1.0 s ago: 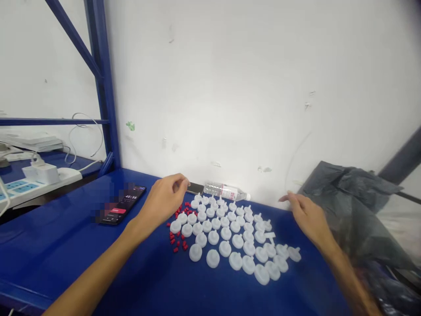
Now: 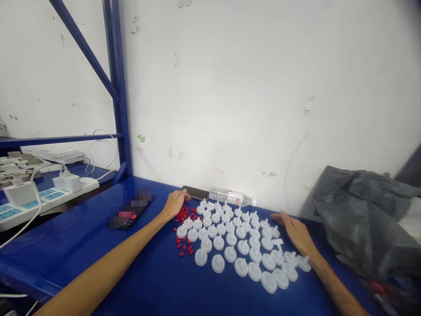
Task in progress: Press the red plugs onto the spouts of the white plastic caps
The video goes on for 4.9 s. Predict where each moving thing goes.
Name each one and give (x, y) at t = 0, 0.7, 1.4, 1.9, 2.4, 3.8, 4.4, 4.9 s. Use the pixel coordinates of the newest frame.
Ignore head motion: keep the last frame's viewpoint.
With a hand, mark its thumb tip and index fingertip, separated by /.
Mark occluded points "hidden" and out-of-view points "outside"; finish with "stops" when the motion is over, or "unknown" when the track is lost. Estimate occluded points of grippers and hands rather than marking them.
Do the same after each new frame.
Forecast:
left hand: (185, 189)/(190, 200) (176, 186)/(182, 194) (176, 188)/(181, 194) unknown
right hand: (281, 212)/(273, 220) (277, 214)/(274, 222) (282, 214)/(280, 220) (287, 212)/(282, 205) (294, 223)/(283, 220) (290, 223)/(281, 224) (287, 221)/(276, 217) (286, 210)/(281, 197)

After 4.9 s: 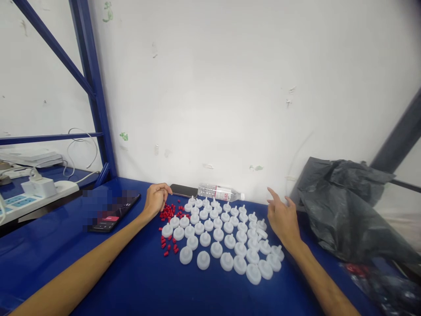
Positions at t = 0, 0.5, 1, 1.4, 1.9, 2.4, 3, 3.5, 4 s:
white plastic spout cap: hidden hidden hidden hidden (262, 211) (256, 207) (227, 214) (223, 226) (220, 233)
left hand: (164, 195)/(171, 195) (167, 187)/(171, 181) (166, 185)/(171, 188) (165, 189)/(171, 198) (180, 199)/(181, 200) (180, 196)/(180, 197) (207, 215)/(208, 212) (213, 227)/(218, 224) (216, 239)/(221, 210)
right hand: (271, 203)/(267, 190) (277, 209)/(267, 211) unknown

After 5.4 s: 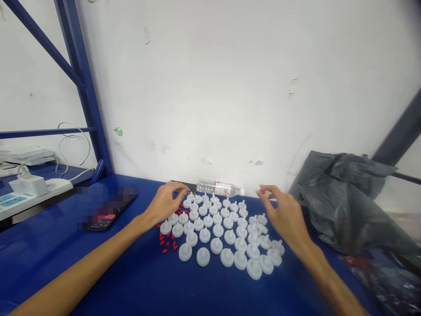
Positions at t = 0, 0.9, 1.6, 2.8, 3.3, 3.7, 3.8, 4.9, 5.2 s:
white plastic spout cap: (266, 194) hidden hidden (276, 216) stops
white plastic spout cap: (262, 219) (262, 220) (255, 202) (224, 223) (219, 228) (216, 227) (218, 222) hidden hidden
small red plug: (262, 191) hidden hidden (279, 211) stops
left hand: (188, 191)/(191, 193) (163, 198)/(164, 200) (163, 199)/(164, 200) (213, 224)/(217, 222) (207, 223)/(211, 227) (202, 227)/(208, 235) (206, 222)/(210, 227) (173, 199)/(172, 204) (170, 198)/(172, 204)
right hand: (260, 196)/(259, 191) (266, 215)/(263, 214) (260, 202)/(256, 202) (219, 230)/(221, 217) (217, 235)/(214, 215) (220, 238)/(214, 221) (222, 231)/(212, 215) (248, 204)/(241, 203) (246, 201)/(241, 200)

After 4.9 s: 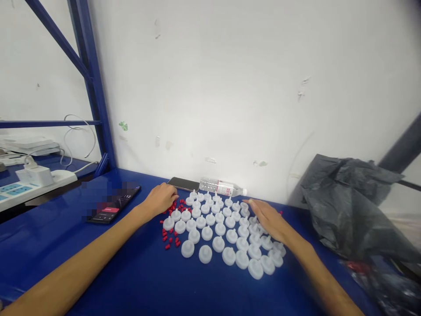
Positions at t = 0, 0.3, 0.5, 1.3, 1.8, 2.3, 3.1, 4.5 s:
white plastic spout cap: (245, 206) (247, 203) (253, 199) (223, 218) (221, 218) (272, 201) (278, 227) (280, 229)
small red plug: hidden hidden hidden (215, 215) hidden hidden (280, 220) (284, 223)
left hand: (176, 196)/(174, 200) (173, 195)/(175, 200) (181, 189)/(185, 190) (215, 215)/(217, 212) (214, 215)/(213, 228) (181, 190)/(183, 195) (177, 199)/(176, 203) (212, 217)/(217, 216)
right hand: (252, 204)/(244, 203) (249, 202)/(244, 200) (251, 200)/(247, 196) (226, 228)/(223, 223) (228, 231)/(217, 230) (269, 200)/(263, 198) (278, 219)/(279, 221) (228, 227)/(223, 216)

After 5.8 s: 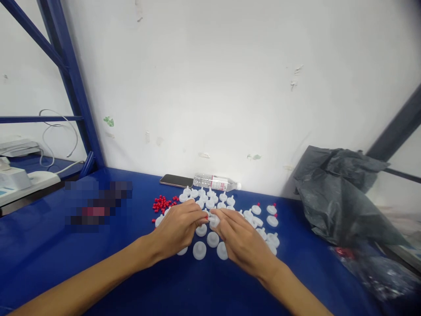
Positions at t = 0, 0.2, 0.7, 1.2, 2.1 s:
white plastic spout cap: (214, 221) (213, 219) (242, 210) (262, 203) hidden
small red plug: (206, 219) (205, 218) (238, 205) (260, 197) hidden
left hand: (203, 218)/(205, 226) (206, 217)/(207, 222) (176, 188)/(179, 189) (175, 197)/(175, 201) (174, 190)/(178, 192)
right hand: (226, 233)/(205, 223) (224, 231)/(207, 228) (268, 191)/(261, 187) (265, 196)/(258, 201) (234, 198)/(228, 192)

